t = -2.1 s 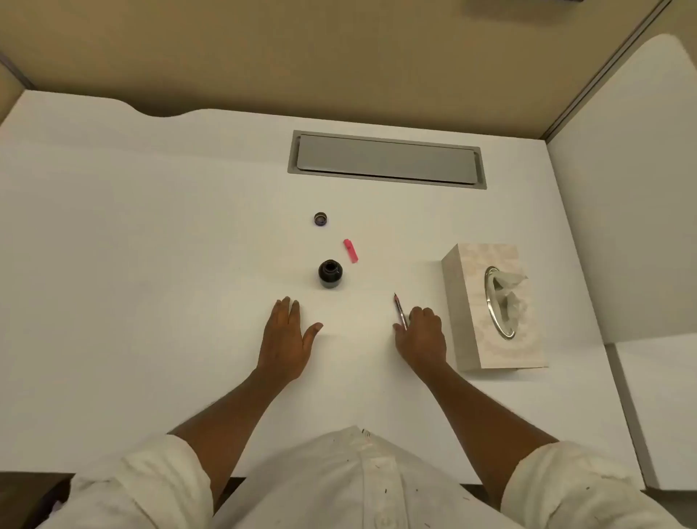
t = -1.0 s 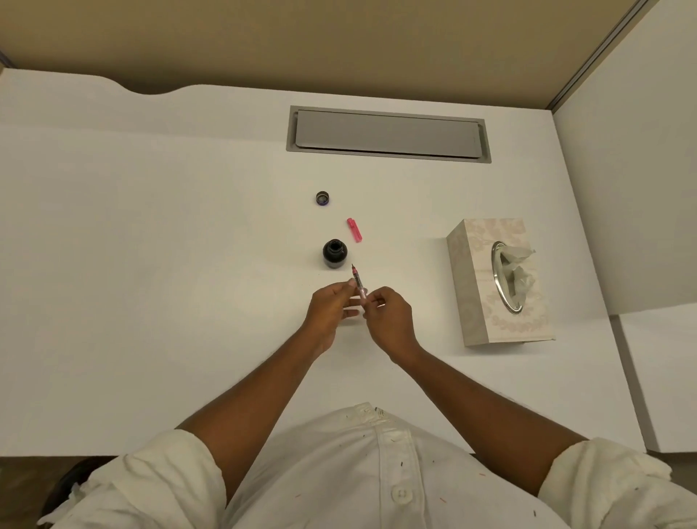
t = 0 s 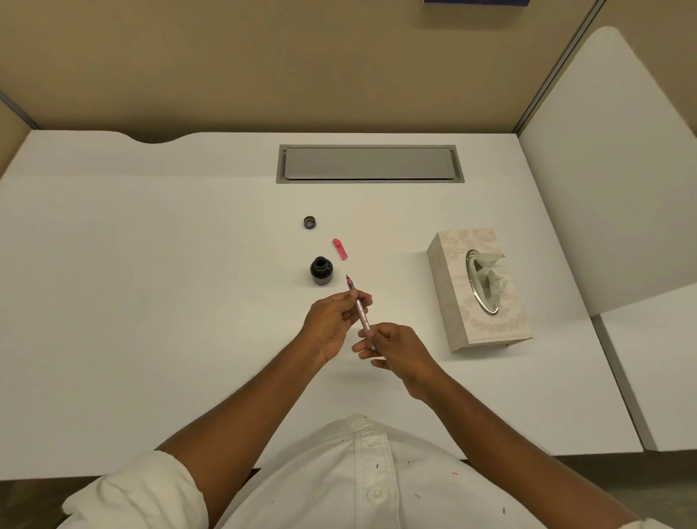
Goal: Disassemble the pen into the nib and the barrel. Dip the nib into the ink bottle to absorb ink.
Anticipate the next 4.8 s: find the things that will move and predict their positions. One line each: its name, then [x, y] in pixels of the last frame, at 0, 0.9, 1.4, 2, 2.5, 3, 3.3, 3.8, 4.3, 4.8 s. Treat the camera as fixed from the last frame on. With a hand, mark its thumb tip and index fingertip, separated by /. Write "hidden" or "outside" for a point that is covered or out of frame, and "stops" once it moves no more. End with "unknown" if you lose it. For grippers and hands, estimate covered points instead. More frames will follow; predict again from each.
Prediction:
pen nib section with red ink converter: [355, 297] [366, 301] [360, 303] [348, 307] [342, 305] [325, 312] stops
silvery pink pen barrel: [366, 325] [380, 333] [372, 334] [361, 335] [364, 337] [388, 318] [380, 287] stops
left hand: [355, 294]/[368, 298] [365, 298]/[379, 301] [358, 302]/[372, 305] [347, 304]/[360, 307] [334, 294]/[347, 295] [314, 299]/[324, 299] [315, 300]/[324, 299] stops
right hand: [363, 334]/[363, 339] [385, 334]/[376, 343] [375, 340]/[367, 344] [362, 341]/[361, 342] [362, 341]/[358, 342] [387, 318]/[385, 311] [381, 291]/[379, 289] [381, 290]/[381, 286] [378, 292]/[381, 285] [376, 294]/[381, 285]

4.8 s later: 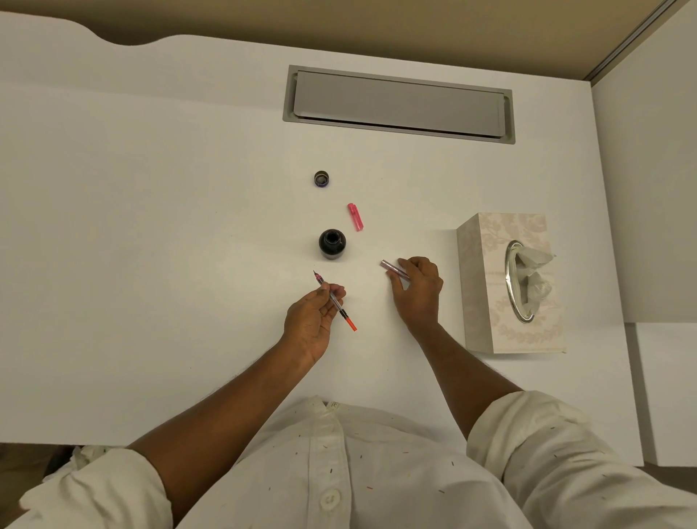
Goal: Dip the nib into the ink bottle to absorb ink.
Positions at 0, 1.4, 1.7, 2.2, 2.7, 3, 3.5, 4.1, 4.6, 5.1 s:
pen nib section with red ink converter: [335, 301] [345, 291] [349, 263] [359, 254] [360, 252] [358, 250] [355, 242] [347, 231] stops
left hand: [326, 286]/[336, 287] [334, 275]/[344, 273] [340, 251]/[353, 251] [350, 239]/[363, 243] [297, 256]/[300, 255] [315, 238]/[318, 230] [336, 253]/[329, 224] [344, 248]/[339, 222] [340, 240]/[336, 226] [345, 239]/[339, 227]
right hand: [392, 275]/[399, 265] [396, 254]/[402, 248] [363, 266]/[373, 255] [362, 263]/[360, 258] [368, 260]/[364, 260] [368, 256]/[366, 252] [370, 247]/[365, 240] [360, 232]/[353, 224] [354, 228]/[347, 223] [355, 229]/[349, 227]

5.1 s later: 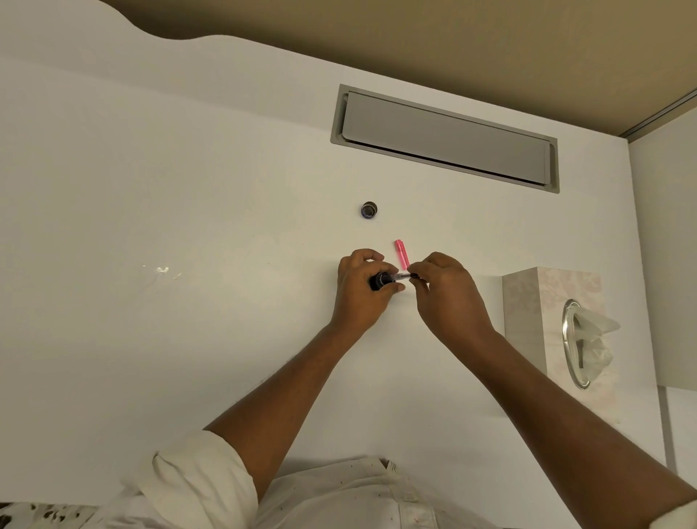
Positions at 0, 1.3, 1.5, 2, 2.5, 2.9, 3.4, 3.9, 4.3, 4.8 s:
right hand: [420, 277]/[412, 274] [412, 279]/[406, 268] [412, 276]/[407, 262] [421, 275]/[415, 271] [421, 273]/[415, 269] [423, 273]/[417, 272] [418, 271]/[421, 285] [422, 275]/[417, 271] [423, 274]/[420, 277] [421, 276]/[418, 269]

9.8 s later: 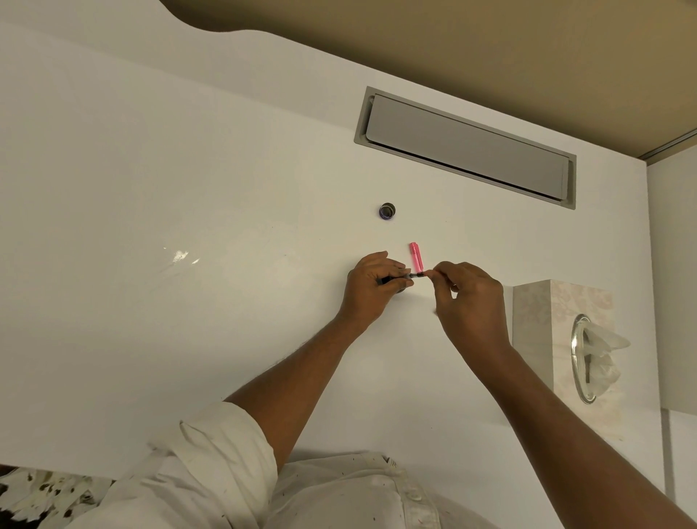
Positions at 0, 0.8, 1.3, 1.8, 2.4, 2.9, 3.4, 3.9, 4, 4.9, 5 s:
right hand: [437, 272]/[434, 279] [440, 272]/[434, 274] [429, 271]/[435, 269] [438, 271]/[434, 277] [438, 273]/[432, 271] [435, 268]/[437, 285] [438, 273]/[433, 272] [432, 270]/[435, 273] [430, 272]/[437, 266] stops

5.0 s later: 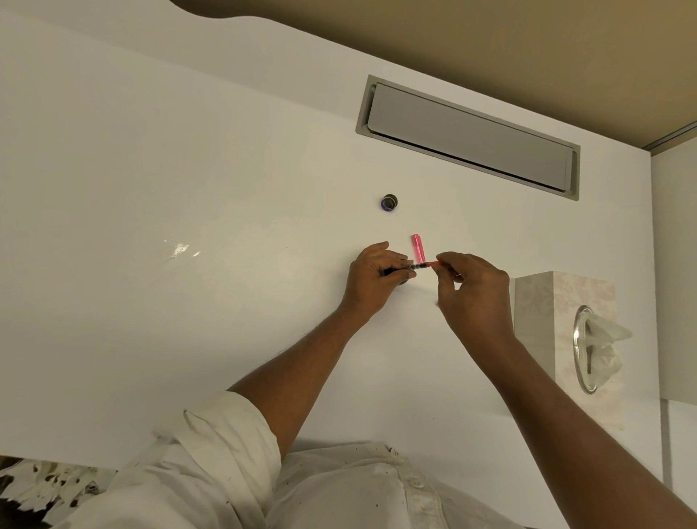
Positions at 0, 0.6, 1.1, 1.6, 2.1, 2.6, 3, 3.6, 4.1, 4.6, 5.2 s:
pen nib section with red ink converter: [415, 266] [415, 266] [415, 265] [415, 266] [416, 266] [415, 267] [416, 265] [418, 261] [425, 263] [435, 271] [448, 281]
left hand: [410, 274]/[407, 266] [410, 273]/[407, 265] [409, 272]/[407, 265] [410, 274]/[407, 267] [410, 273]/[408, 267] [410, 273]/[407, 265] [408, 271]/[406, 263] [410, 274]/[408, 257] [399, 279]/[388, 247] [344, 289]/[333, 278] [343, 307]/[342, 297]
right hand: [442, 265]/[437, 259] [440, 260]/[439, 273] [444, 264]/[437, 264] [440, 261]/[440, 276] [441, 264]/[436, 267] [433, 265]/[437, 257] [436, 262]/[432, 262] [439, 258]/[434, 264] [449, 264]/[441, 271] [458, 274]/[448, 277] [472, 291]/[465, 287]

